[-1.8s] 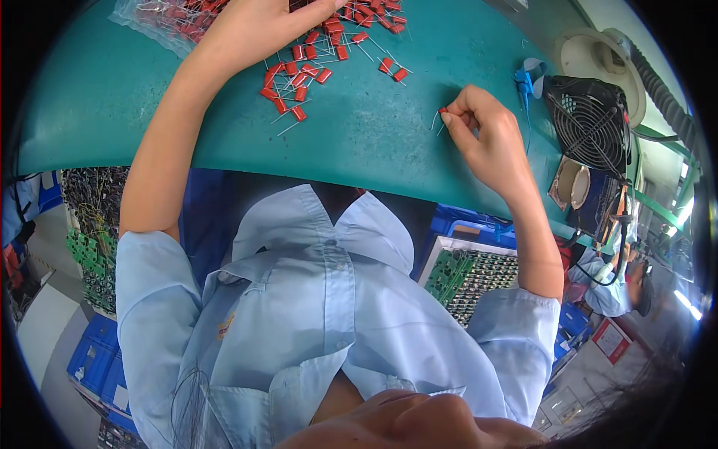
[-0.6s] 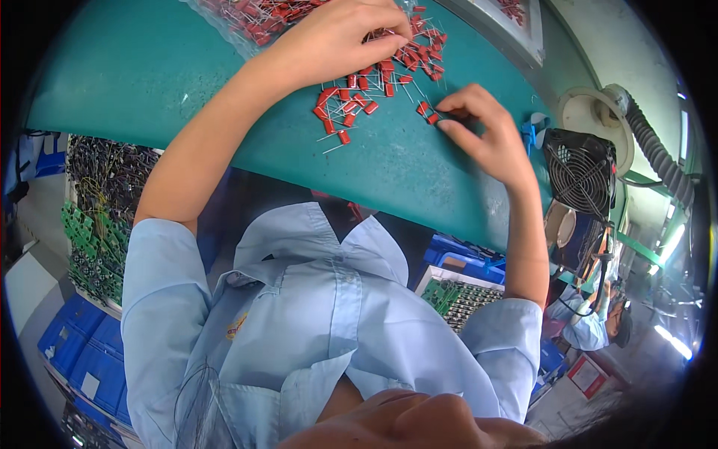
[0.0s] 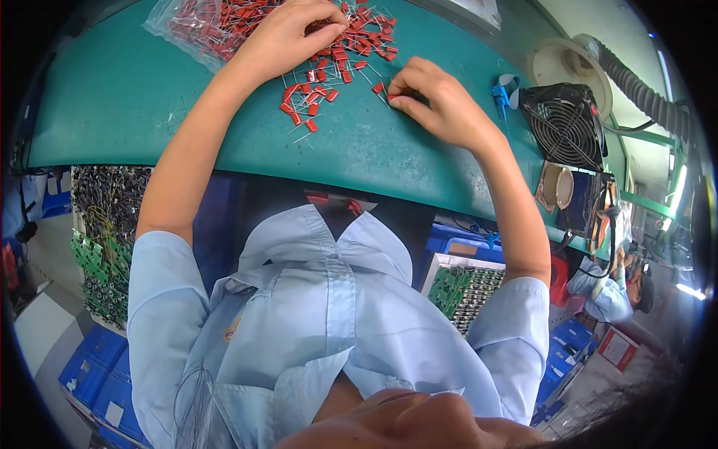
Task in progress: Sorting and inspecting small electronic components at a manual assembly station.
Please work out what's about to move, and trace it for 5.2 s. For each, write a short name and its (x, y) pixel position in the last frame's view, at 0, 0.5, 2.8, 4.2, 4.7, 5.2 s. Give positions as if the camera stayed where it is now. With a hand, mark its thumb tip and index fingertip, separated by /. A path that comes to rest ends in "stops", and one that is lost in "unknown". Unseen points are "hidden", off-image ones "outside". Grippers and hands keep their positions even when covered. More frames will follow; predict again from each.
red film capacitor: (390, 99) (433, 116) hidden hidden hidden hidden
red film capacitor: hidden hidden (390, 66) (437, 119) (431, 116) (429, 116)
left hand: (330, 27)/(332, 24) (335, 29)/(337, 29) (321, 35)/(326, 29) (354, 26)/(356, 23) (340, 38)/(341, 35) unknown
right hand: (395, 96)/(393, 88) (430, 120)/(436, 122) (389, 69)/(384, 63) (432, 118)/(433, 119) (426, 119)/(428, 117) (426, 123)/(428, 122)

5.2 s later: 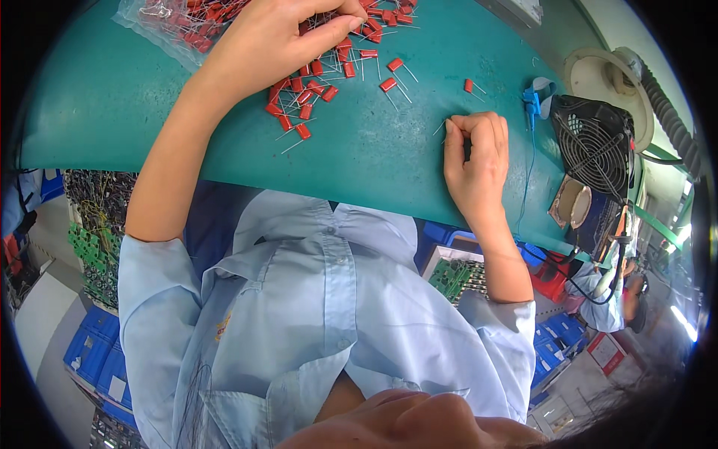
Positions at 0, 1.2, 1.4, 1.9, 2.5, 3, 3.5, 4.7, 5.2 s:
red film capacitor: (395, 64) (395, 64) (395, 64) (395, 64) (395, 64) (395, 64) (395, 64) (449, 109) (439, 127)
red film capacitor: (468, 85) (468, 85) (468, 85) (482, 93) (446, 116) (439, 126) (437, 124) hidden hidden
right hand: (444, 128)/(446, 128) (495, 45)/(493, 45) (510, 11)/(509, 16) (472, 89)/(478, 92) (446, 124)/(439, 108) (447, 136)/(430, 120) (444, 132)/(426, 115) (435, 101)/(440, 102) (439, 128)/(440, 128)

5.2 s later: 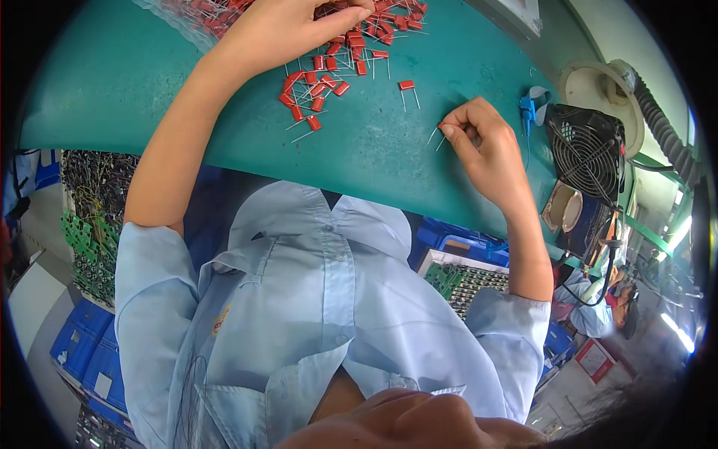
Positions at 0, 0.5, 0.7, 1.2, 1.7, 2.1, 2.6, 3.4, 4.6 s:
left hand: (352, 14)/(352, 13) (331, 21)/(327, 22) (329, 16)/(326, 18) (333, 35)/(329, 31) (397, 130)/(387, 155) (191, 395)/(186, 389) (259, 443)/(261, 442) (82, 355)/(84, 353) unknown
right hand: (440, 128)/(441, 128) (441, 135)/(441, 133) (436, 138)/(436, 136) outside outside (200, 280)/(208, 277) (194, 283)/(196, 282) (46, 273)/(48, 273) unknown

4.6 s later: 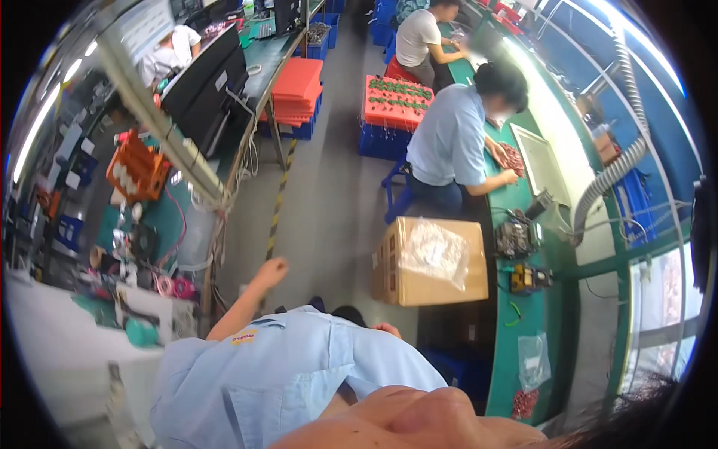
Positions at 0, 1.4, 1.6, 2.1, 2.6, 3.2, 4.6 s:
green circuit board panel with tape label: hidden (469, 99) (472, 100) (462, 64) (474, 98) outside hidden
left hand: (284, 264)/(285, 261) (459, 90)/(454, 86) (461, 93)/(455, 87) (443, 56)/(442, 56) (456, 77)/(459, 74) (421, 447)/(417, 447) unknown
right hand: (364, 331)/(362, 332) (413, 142)/(412, 143) (414, 147)/(412, 148) (421, 170)/(420, 170) (368, 235)/(369, 233) outside unknown

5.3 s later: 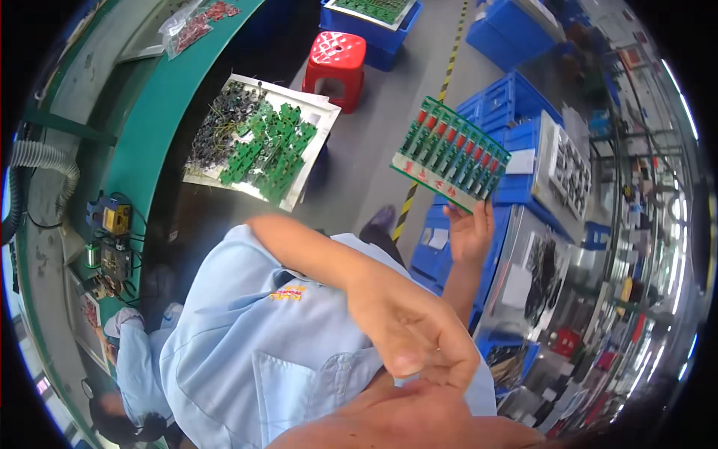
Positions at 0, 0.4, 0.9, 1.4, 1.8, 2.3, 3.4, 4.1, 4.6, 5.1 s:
green circuit board panel with tape label: (451, 154) (433, 38) outside (278, 23) (268, 19) (235, 25) (249, 15) stops
left hand: (384, 375)/(417, 395) (399, 55)/(410, 73) (378, 10)/(371, 10) (291, 20)/(286, 29) (278, 14)/(272, 24) (247, 28)/(235, 30) (261, 14)/(252, 16) (262, 15)/(256, 15) (261, 16)/(253, 17) (259, 17)/(250, 19)
right hand: (468, 197)/(465, 178) (464, 66)/(453, 56) (395, 2)/(385, 2) outside (239, 3)/(238, 5) (244, 0)/(241, 1) outside outside outside outside

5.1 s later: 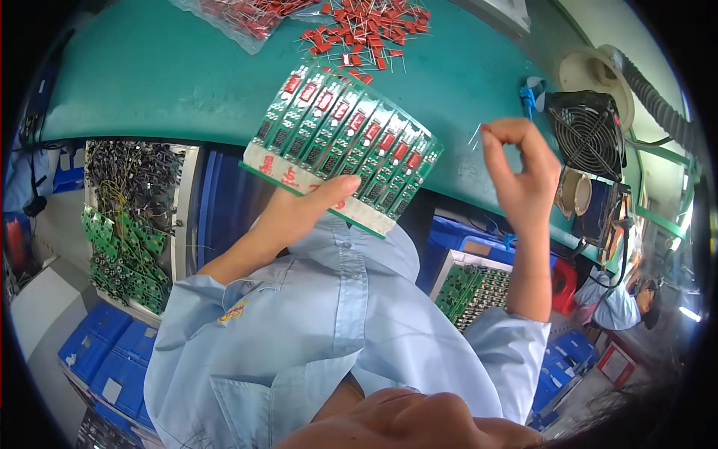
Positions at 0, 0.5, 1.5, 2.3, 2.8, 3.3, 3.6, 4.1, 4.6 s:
red film capacitor: (484, 128) (473, 165) (469, 178) (465, 181) (463, 184) (463, 198) (455, 202) (461, 209) (467, 215)
green circuit board panel with tape label: (341, 149) (354, 158) (355, 166) (355, 165) (356, 164) (358, 167) (362, 164) (368, 168) (371, 171)
left hand: (331, 186)/(334, 151) (342, 207)/(353, 154) (362, 226)/(376, 188) unknown
right hand: (477, 143)/(480, 140) (458, 183)/(462, 173) (457, 188)/(464, 187) unknown

